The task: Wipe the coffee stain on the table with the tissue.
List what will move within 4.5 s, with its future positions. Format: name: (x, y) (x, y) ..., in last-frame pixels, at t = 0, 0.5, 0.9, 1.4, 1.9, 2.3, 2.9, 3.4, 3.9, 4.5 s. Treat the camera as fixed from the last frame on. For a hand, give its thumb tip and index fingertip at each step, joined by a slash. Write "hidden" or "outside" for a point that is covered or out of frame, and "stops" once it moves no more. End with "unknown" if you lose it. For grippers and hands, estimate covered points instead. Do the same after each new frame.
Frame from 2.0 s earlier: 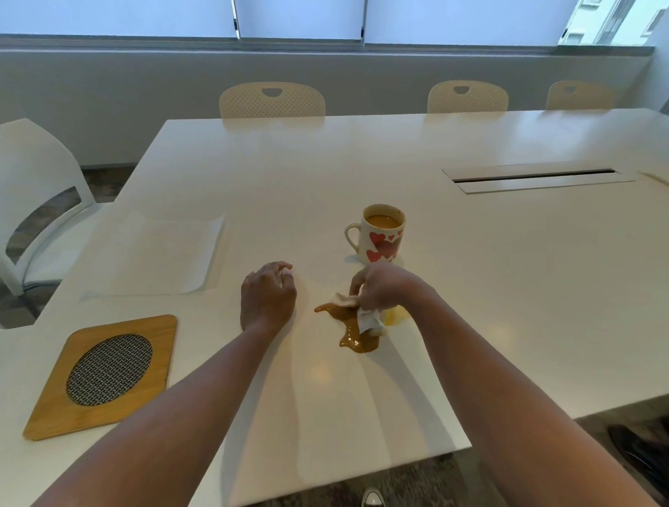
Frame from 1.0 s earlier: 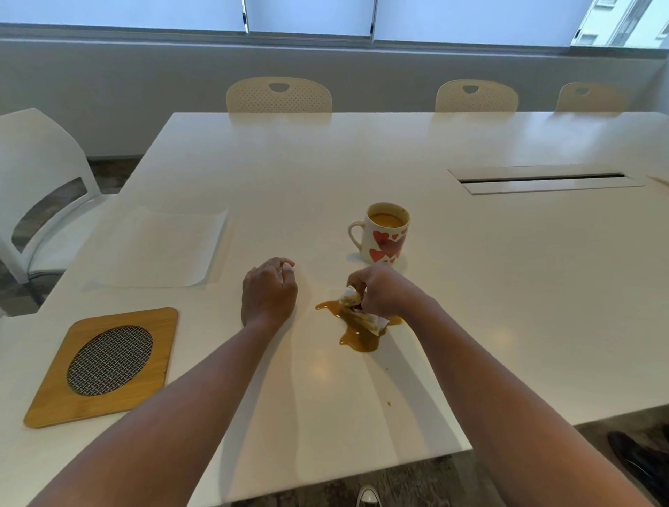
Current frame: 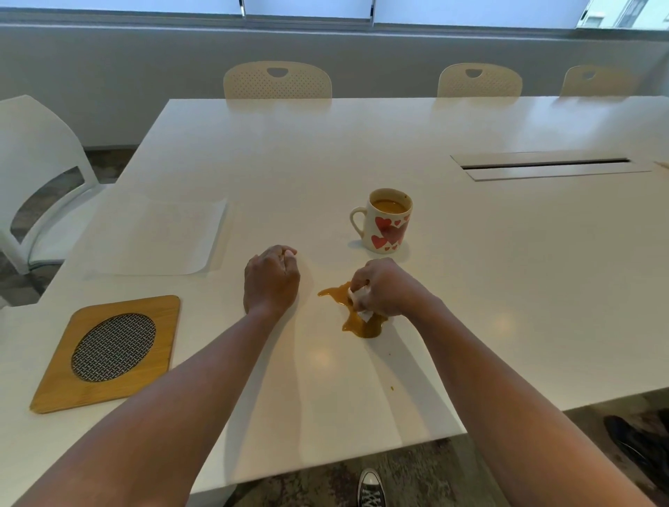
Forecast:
small coffee-soaked tissue: (361, 304) (335, 303) (396, 302) (350, 322) (366, 297) (366, 300) (353, 298) (382, 292) (379, 314) (329, 304)
right hand: (351, 302)/(347, 284) (337, 299)/(323, 293) (388, 287)/(382, 282) (338, 300)/(340, 294) (368, 284)/(368, 274) (364, 278)/(365, 276) (345, 272)/(346, 270) (372, 271)/(374, 267) (376, 294)/(376, 288) (337, 293)/(317, 293)

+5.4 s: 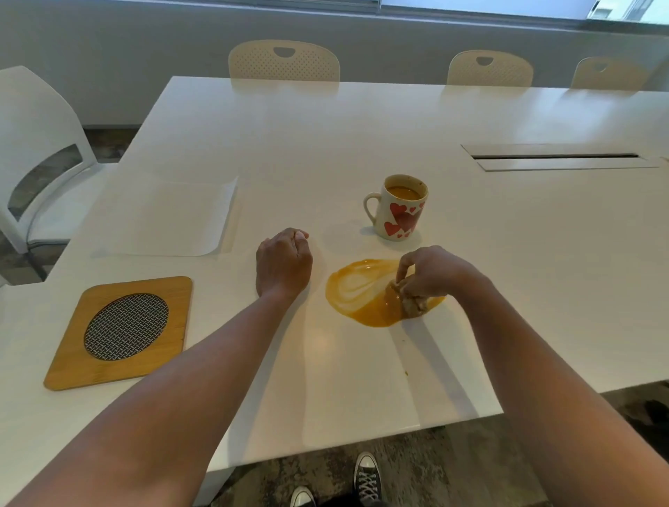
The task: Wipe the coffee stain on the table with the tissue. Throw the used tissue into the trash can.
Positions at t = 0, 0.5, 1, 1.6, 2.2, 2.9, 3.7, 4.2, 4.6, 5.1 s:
small coffee-soaked tissue: (408, 300) (360, 294) (345, 298) (419, 279) (359, 297) (420, 293) (347, 264) (362, 236) (358, 236) (263, 279)
left hand: (294, 235)/(305, 238) (294, 234)/(304, 237) (294, 234)/(304, 237) (293, 235)/(304, 237) (304, 248)/(304, 227) (302, 250)/(303, 227) (285, 284)/(280, 255) (282, 300)/(274, 269) (282, 319)/(274, 287) (235, 332)/(238, 313)
right hand: (403, 286)/(397, 280) (366, 287)/(366, 277) (339, 284)/(332, 275) (420, 274)/(414, 266) (362, 282)/(351, 280) (410, 286)/(414, 282) (356, 260)/(352, 255) (366, 243)/(364, 230) (363, 247)/(367, 234) (278, 291)/(283, 274)

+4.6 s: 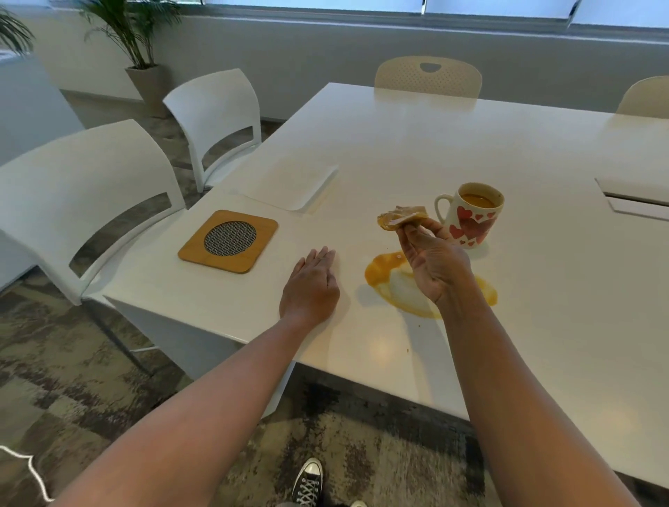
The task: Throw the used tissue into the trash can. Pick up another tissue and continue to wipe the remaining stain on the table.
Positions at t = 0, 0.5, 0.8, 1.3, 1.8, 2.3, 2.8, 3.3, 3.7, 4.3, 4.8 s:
small coffee-soaked tissue: (402, 217) (310, 220) (212, 231) (40, 271) (15, 341) (40, 361) hidden hidden hidden hidden hidden
left hand: (325, 270)/(329, 247) (284, 258)/(292, 247) (218, 258)/(223, 255) (50, 302)/(59, 294) (16, 367)/(16, 358) (45, 393)/(51, 388) (47, 408)/(53, 403) (23, 376)/(28, 371) outside (26, 290)/(16, 278) (115, 249)/(100, 233)
right hand: (404, 228)/(412, 219) (318, 233)/(325, 221) (221, 240)/(225, 229) (50, 282)/(61, 271) (22, 348)/(30, 340) (46, 367)/(59, 358) (73, 386)/(83, 379) (32, 354)/(47, 344) outside/(9, 315) (47, 265)/(55, 240) (155, 239)/(161, 210)

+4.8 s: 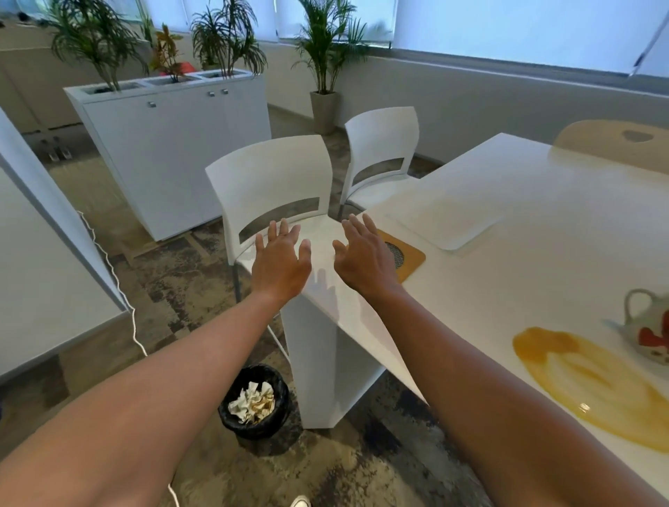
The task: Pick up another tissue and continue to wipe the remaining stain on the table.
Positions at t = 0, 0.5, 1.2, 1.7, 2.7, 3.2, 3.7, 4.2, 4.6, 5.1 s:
large white tissue sheet: (444, 218) (444, 218) (444, 218) (445, 219) (522, 311) (524, 340) (521, 337) (574, 351) (549, 356) (581, 376)
left hand: (305, 238)/(296, 222) (375, 239)/(369, 222) (434, 242)/(433, 227) (439, 222)/(441, 220) (521, 248)/(518, 250) (516, 298)/(499, 294) (505, 276)/(505, 279) (497, 282)/(500, 280) (492, 279)/(494, 275) (494, 297)/(495, 276)
right hand: (335, 239)/(345, 217) (409, 242)/(419, 217) (476, 251)/(469, 228) (462, 238)/(458, 238) (570, 227)/(570, 233) (517, 296)/(527, 280) (514, 325)/(510, 311) (551, 341)/(540, 315) (541, 362)/(515, 338) (543, 330)/(550, 332)

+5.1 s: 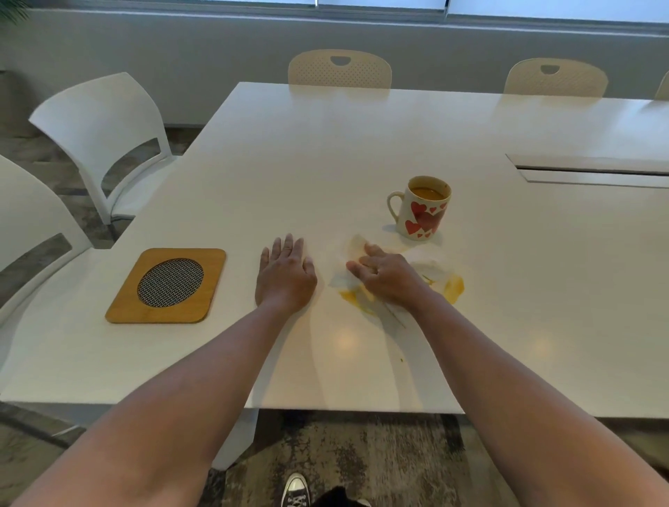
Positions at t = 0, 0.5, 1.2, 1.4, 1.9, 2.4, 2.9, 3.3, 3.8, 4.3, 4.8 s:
large white tissue sheet: (390, 278) (391, 276) (378, 286) (375, 288) (349, 299) (403, 254) (361, 261) (413, 266) (401, 315) (381, 261) (399, 285)
right hand: (351, 265)/(357, 260) (372, 281)/(362, 271) (380, 266)/(367, 262) (374, 270)/(373, 269) (347, 294)/(331, 289) (393, 261)/(381, 257) (366, 267)/(350, 260) (415, 256)/(416, 256) (394, 300)/(398, 307) (386, 262)/(381, 235) (413, 271)/(408, 273)

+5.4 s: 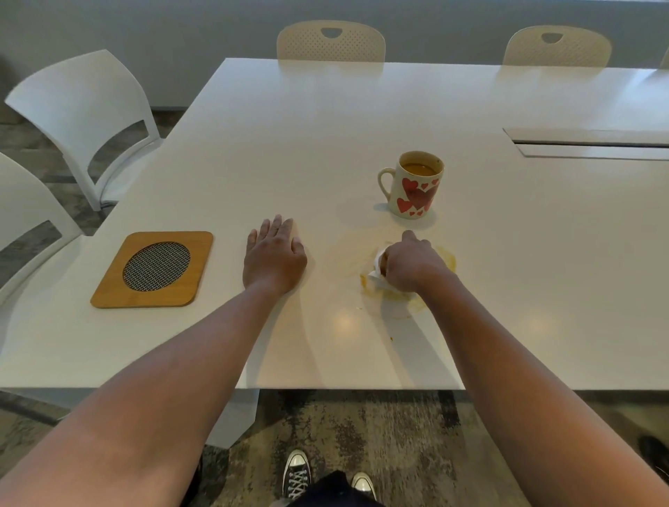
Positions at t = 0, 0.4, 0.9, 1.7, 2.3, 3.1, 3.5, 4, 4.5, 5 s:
large white tissue sheet: (384, 274) (351, 243) (372, 231) (437, 286) (348, 276) (408, 319) (344, 303) (363, 248) (360, 259) (333, 270)
right hand: (393, 264)/(395, 262) (361, 238)/(349, 237) (389, 223)/(377, 224) (447, 272)/(436, 276) (347, 254)/(342, 253) (421, 312)/(410, 308) (351, 285)/(349, 283) (366, 253)/(366, 239) (366, 257)/(365, 251) (332, 275)/(323, 261)

